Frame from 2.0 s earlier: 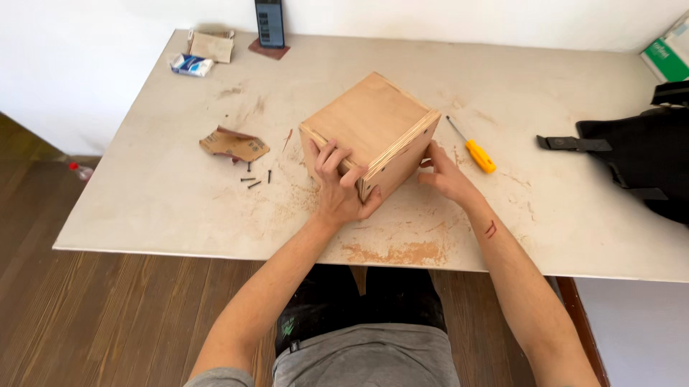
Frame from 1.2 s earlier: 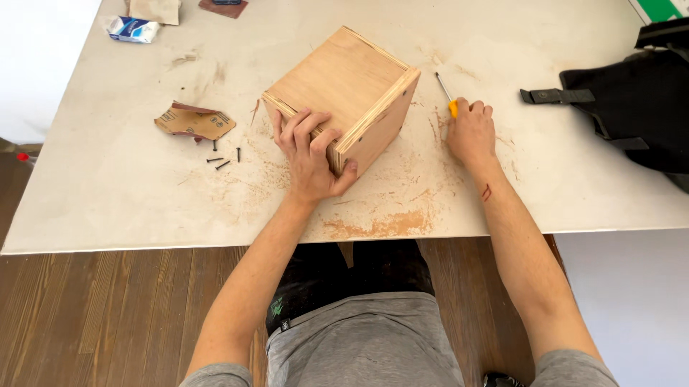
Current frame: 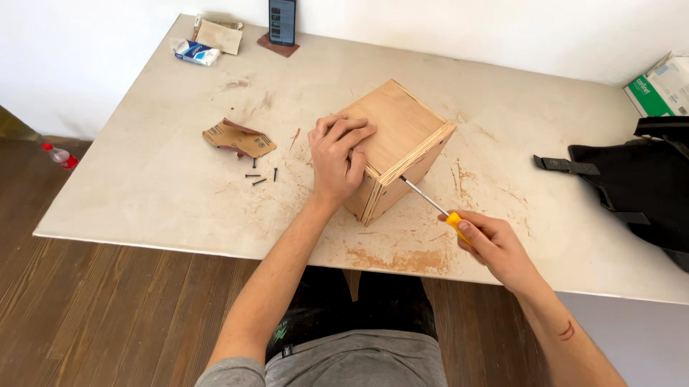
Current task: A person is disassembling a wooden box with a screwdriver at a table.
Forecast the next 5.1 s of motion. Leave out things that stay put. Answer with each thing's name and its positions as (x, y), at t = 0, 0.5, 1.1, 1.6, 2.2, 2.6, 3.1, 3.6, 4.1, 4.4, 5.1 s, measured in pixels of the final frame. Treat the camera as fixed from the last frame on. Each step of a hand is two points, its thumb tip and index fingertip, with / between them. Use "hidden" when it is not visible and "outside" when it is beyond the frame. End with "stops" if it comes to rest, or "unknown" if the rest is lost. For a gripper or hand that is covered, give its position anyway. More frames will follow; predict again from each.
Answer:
yellow-handled screwdriver: (452, 218) (455, 215) (463, 203) (463, 201) stops
plywood box: (388, 146) (390, 144) (393, 139) (392, 136) (392, 134) stops
black screw: (402, 177) (406, 173) (413, 163) (412, 162) (413, 158) stops
left hand: (360, 150)/(376, 131) (360, 144)/(378, 127) (368, 136)/(384, 123) (369, 134)/(385, 121) (369, 131)/(387, 119) (371, 130)/(387, 117) (370, 131)/(388, 118) (371, 130)/(388, 117) (389, 139)/(385, 116) (388, 138)/(386, 114) (383, 139)/(389, 115)
right hand: (459, 222)/(442, 217) (466, 207)/(439, 221) (475, 208)/(452, 195) (475, 202)/(457, 189) (467, 201)/(459, 183) (462, 209)/(461, 194) (466, 207)/(463, 202) (467, 208)/(468, 201) (467, 211)/(467, 193) (475, 202)/(469, 185) (468, 204)/(457, 187)

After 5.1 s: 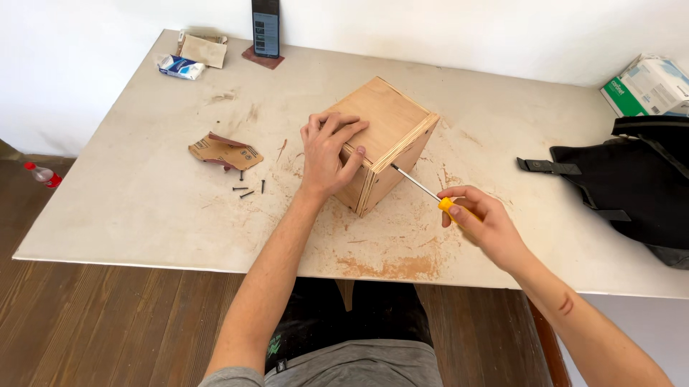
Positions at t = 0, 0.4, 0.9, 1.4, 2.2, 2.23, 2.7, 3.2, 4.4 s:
right hand: (449, 210)/(438, 194) (454, 207)/(438, 196) (456, 213)/(440, 194) (446, 210)/(452, 194) (442, 212)/(440, 193) (442, 213)/(441, 193) (451, 197)/(434, 207) (444, 208)/(447, 196) (453, 215)/(456, 194)

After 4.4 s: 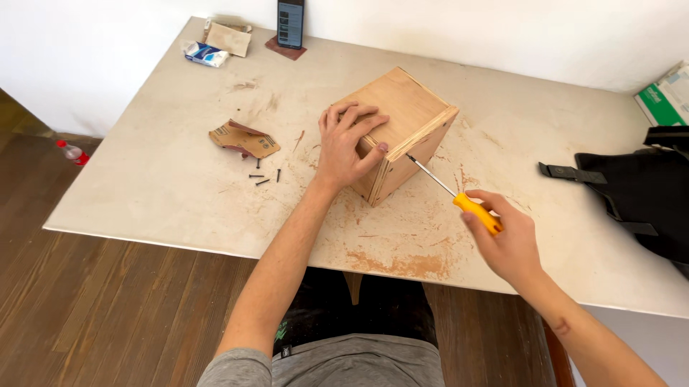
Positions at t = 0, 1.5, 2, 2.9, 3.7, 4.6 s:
left hand: (389, 146)/(389, 120) (405, 174)/(394, 122) (392, 145)/(401, 126) (402, 161)/(401, 130) stops
right hand: (467, 216)/(471, 194) (480, 194)/(460, 193) (475, 196)/(457, 195) (480, 197)/(467, 188) (466, 211)/(470, 189) (476, 204)/(468, 194)

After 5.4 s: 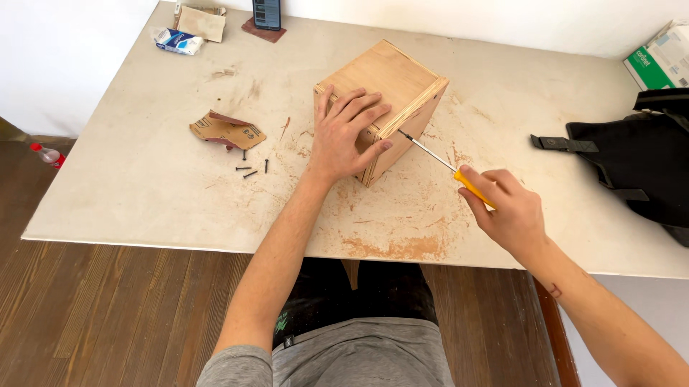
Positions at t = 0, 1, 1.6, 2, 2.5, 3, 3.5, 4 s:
yellow-handled screwdriver: (459, 174) (461, 175) (459, 177) (460, 177) (461, 180) (475, 186) (449, 193) (455, 191)
left hand: (397, 144)/(392, 108) (396, 143)/(392, 109) (397, 143)/(392, 109) (397, 143)/(392, 109) (396, 143)/(390, 108) (408, 141)/(405, 140) (274, 168)/(273, 165) (290, 139)/(285, 135)
right hand: (467, 187)/(463, 171) (463, 190)/(466, 167) (465, 190)/(465, 174) (468, 189)/(468, 172) (468, 191)/(473, 175) (472, 194)/(482, 180) (452, 201)/(455, 190) (460, 197)/(459, 191)

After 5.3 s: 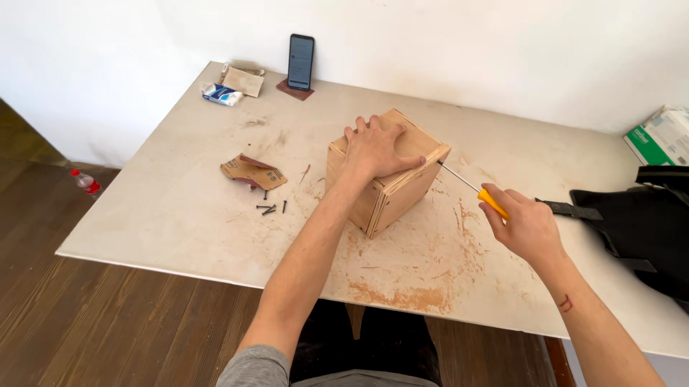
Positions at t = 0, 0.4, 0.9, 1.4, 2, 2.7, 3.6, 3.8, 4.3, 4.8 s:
yellow-handled screwdriver: (482, 193) (478, 203) (483, 201) (484, 199) (480, 206) (483, 205) (482, 207) (482, 208) (482, 208) (479, 197)
left hand: (427, 162)/(403, 130) (422, 169)/(399, 135) (422, 170)/(399, 134) (422, 170)/(400, 134) (426, 169)/(401, 133) (426, 177)/(399, 134) (427, 178)/(398, 134) (426, 179)/(398, 134) (426, 177)/(399, 134) (423, 169)/(401, 128)
right hand: (484, 204)/(483, 188) (481, 214)/(479, 196) (488, 212)/(493, 199) (489, 208)/(495, 193) (491, 212)/(486, 208) (495, 211)/(488, 206) (490, 215)/(489, 200) (486, 221)/(491, 202) (491, 211)/(486, 206) (486, 202)/(485, 196)

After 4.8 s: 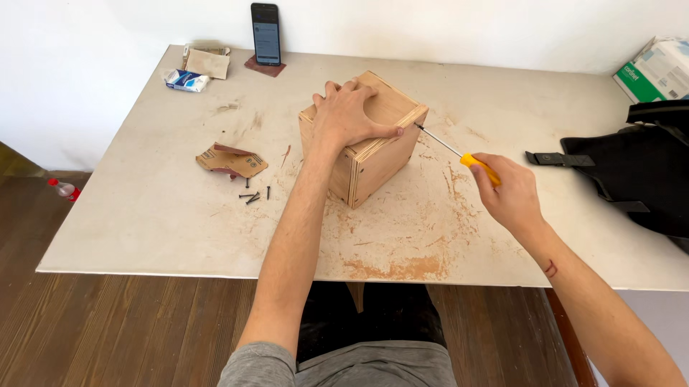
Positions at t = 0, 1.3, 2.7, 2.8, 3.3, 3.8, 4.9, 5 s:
yellow-handled screwdriver: (465, 159) (466, 160) (467, 169) (466, 169) (465, 170) stops
left hand: (404, 136)/(376, 95) (403, 135)/(376, 93) (393, 150)/(383, 99) stops
right hand: (473, 163)/(471, 157) (483, 162)/(473, 160) (480, 172)/(474, 167) (471, 177)/(474, 165) (467, 184)/(479, 163) (473, 178)/(474, 171) (476, 179)/(470, 173) (472, 190)/(473, 167)

